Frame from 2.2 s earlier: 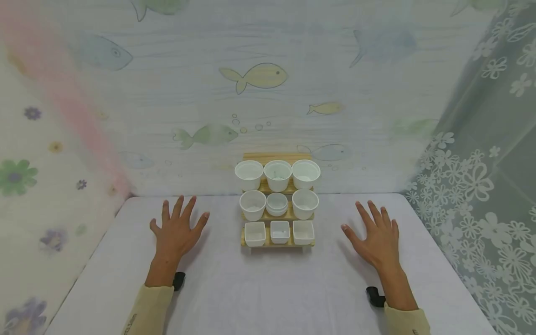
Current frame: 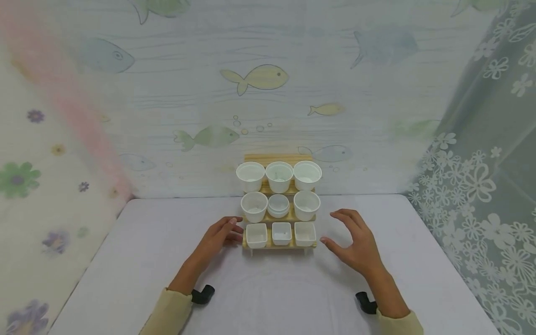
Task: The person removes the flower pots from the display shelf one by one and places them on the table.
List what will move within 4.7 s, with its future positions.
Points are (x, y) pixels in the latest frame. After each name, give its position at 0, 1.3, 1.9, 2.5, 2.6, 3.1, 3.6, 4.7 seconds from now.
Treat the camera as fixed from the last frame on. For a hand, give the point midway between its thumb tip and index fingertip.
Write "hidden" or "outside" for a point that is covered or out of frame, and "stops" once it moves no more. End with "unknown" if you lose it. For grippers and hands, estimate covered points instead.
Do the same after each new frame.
white square flower pot: (305, 233) (305, 233) (305, 233) (305, 233) (306, 234) (303, 232) (297, 237) (280, 248)
left hand: (237, 219) (244, 231) stops
right hand: (323, 228) (306, 237) (305, 239) (306, 237) (306, 236) (302, 232) (296, 237) (279, 250)

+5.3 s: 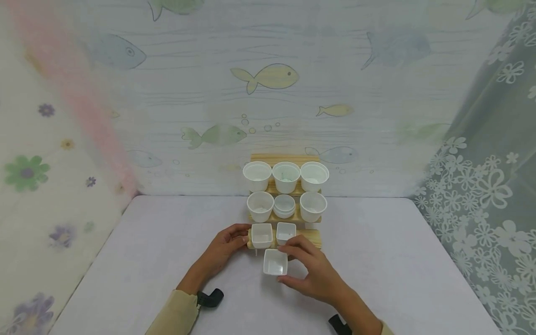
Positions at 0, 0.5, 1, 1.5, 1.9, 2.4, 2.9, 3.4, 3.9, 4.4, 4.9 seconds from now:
white square flower pot: (276, 262) (268, 267) (264, 269) (261, 268) (257, 267) (255, 254) stops
small white square flower pot: (286, 232) (286, 232) (286, 232) (286, 232) (286, 232) (286, 232) (286, 232) (286, 232) (286, 232) (283, 216) (283, 218)
left hand: (248, 233) (248, 233) (248, 233) (248, 233) (248, 233) (247, 225) (245, 215) (245, 207) stops
right hand: (275, 264) (268, 268) (264, 270) (260, 270) (257, 268) (256, 258) (261, 233) (269, 216) (273, 210) stops

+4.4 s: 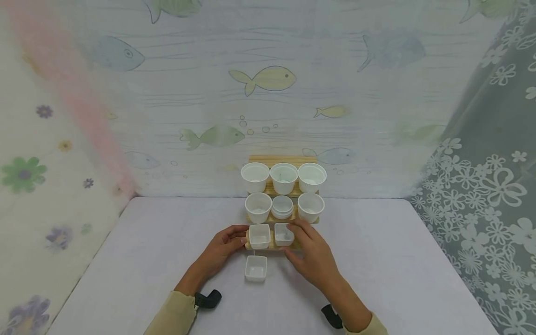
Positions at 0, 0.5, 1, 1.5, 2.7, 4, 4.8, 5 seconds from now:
small white square flower pot: (284, 234) (284, 236) (285, 243) (288, 252) (302, 290) (307, 309) stops
right hand: (282, 238) (284, 239) (286, 247) (291, 259) (318, 308) (317, 322) (312, 320) (310, 317)

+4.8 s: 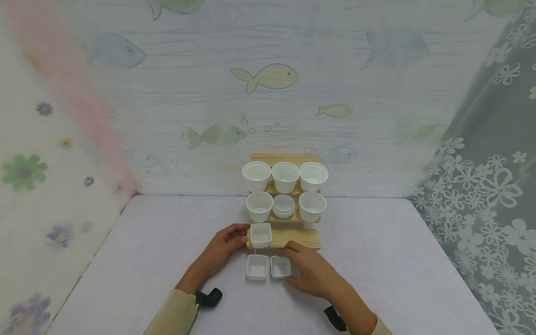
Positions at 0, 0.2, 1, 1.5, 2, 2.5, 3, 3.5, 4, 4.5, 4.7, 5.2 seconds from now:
left hand: (248, 232) (247, 231) (248, 235) (250, 240) (251, 245) (250, 245) (251, 245) (249, 240) (248, 235) stops
right hand: (278, 266) (277, 264) (280, 269) (283, 267) (282, 262) (274, 253) (271, 251) (266, 244) (264, 237) stops

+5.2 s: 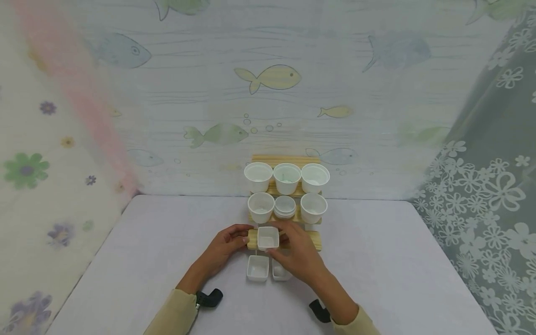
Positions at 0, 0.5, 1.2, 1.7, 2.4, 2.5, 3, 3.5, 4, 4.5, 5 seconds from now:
white square flower pot: (268, 238) (270, 238) (274, 242) (283, 244) (291, 244) (293, 245) (298, 250) (302, 256) (303, 260) stops
right hand: (267, 237) (268, 237) (274, 243) (282, 246) (290, 246) (292, 246) (297, 252) (301, 258) stops

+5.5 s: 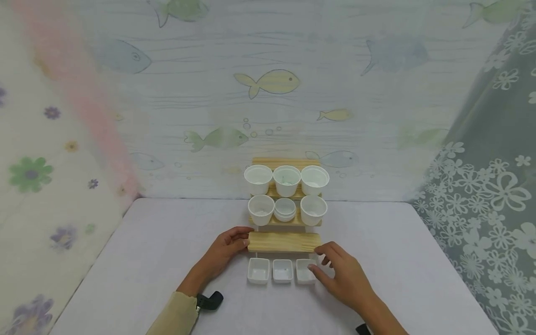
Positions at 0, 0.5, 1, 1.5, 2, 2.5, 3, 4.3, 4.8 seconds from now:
right hand: (309, 260) (316, 242) (318, 227) (318, 221) (319, 216) (316, 213) stops

